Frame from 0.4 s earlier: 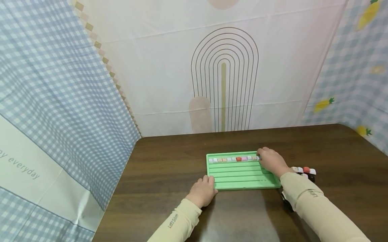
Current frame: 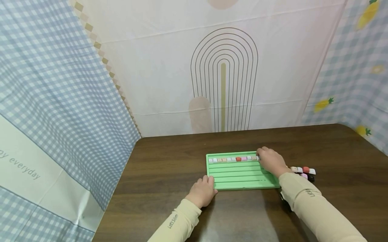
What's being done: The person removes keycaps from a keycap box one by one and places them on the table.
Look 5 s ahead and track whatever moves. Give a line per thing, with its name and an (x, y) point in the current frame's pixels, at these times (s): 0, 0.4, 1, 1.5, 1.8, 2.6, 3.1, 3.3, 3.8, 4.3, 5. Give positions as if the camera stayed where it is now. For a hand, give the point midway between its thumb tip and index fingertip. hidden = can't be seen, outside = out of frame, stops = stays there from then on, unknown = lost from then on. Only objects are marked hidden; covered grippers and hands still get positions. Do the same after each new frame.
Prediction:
white keycap: (258, 158) (261, 154) (279, 159) stops
cream keycap: (254, 158) (254, 158) (254, 158) (254, 158) (254, 158) (254, 159) (253, 157) (260, 153) (283, 156) (284, 162) (285, 162)
right hand: (259, 157) (263, 155) (279, 160) (278, 161) (274, 155) (254, 158) (255, 156) (261, 153) (282, 155) (284, 160) (261, 155)

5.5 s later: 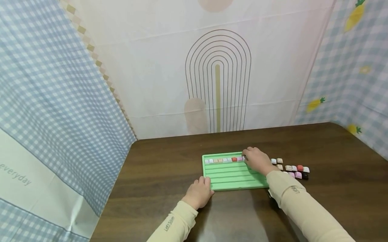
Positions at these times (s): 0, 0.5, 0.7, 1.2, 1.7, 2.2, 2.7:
white keycap: (244, 159) (244, 158) (245, 156) (279, 150) (285, 160) stops
right hand: (245, 158) (245, 158) (246, 156) (277, 151) (285, 159) (283, 157) (253, 155)

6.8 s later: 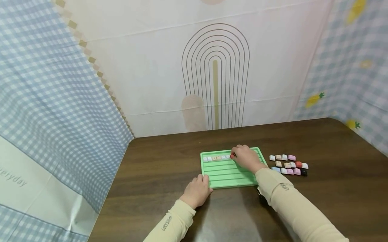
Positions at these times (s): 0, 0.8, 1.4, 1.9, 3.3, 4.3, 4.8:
red keycap: (232, 156) (279, 141) (299, 157) hidden (298, 158) stops
white keycap: (228, 157) (228, 157) (228, 157) (228, 157) (228, 156) (306, 160) hidden
right hand: (233, 157) (278, 141) (299, 158) unknown

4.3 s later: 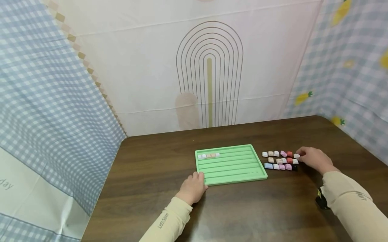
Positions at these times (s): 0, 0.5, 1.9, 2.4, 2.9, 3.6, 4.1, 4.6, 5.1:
white keycap: (218, 155) (218, 155) (224, 150) (259, 146) (261, 147) (263, 150) stops
cream keycap: (213, 155) (213, 155) (213, 155) (213, 155) (213, 155) (212, 156) (213, 155) (258, 134) (269, 148)

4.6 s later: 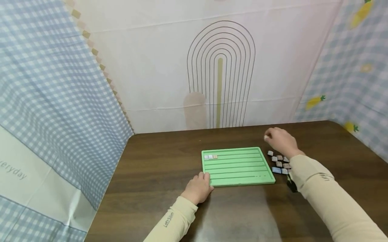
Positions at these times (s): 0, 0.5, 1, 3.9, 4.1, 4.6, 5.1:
cream keycap: (266, 137) (277, 151) hidden (277, 152) stops
right hand: (265, 137) (277, 150) (265, 143) (275, 146) (256, 143) (216, 154) (212, 156)

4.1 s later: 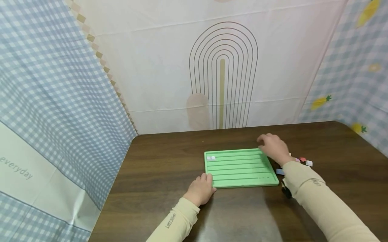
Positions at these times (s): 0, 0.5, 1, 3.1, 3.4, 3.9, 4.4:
white keycap: (213, 158) (213, 158) (213, 158) hidden (296, 155) stops
right hand: (259, 144) (219, 155) (214, 157) (284, 145) (249, 142) (211, 157) (211, 157)

